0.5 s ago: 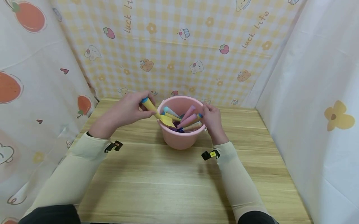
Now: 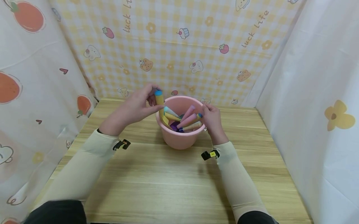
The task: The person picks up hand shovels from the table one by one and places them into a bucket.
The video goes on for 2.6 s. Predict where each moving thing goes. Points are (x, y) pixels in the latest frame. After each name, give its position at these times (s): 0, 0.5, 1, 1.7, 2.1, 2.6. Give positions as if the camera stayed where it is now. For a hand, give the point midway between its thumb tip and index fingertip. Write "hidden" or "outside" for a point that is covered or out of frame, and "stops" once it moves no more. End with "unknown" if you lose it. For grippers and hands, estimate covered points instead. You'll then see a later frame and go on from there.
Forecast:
yellow toy shovel with blue-tipped handle: (162, 111) (169, 110) (176, 115) (182, 120) (181, 123) (185, 127)
left hand: (161, 99) (174, 103) (182, 112) (187, 119) (185, 123) (188, 128)

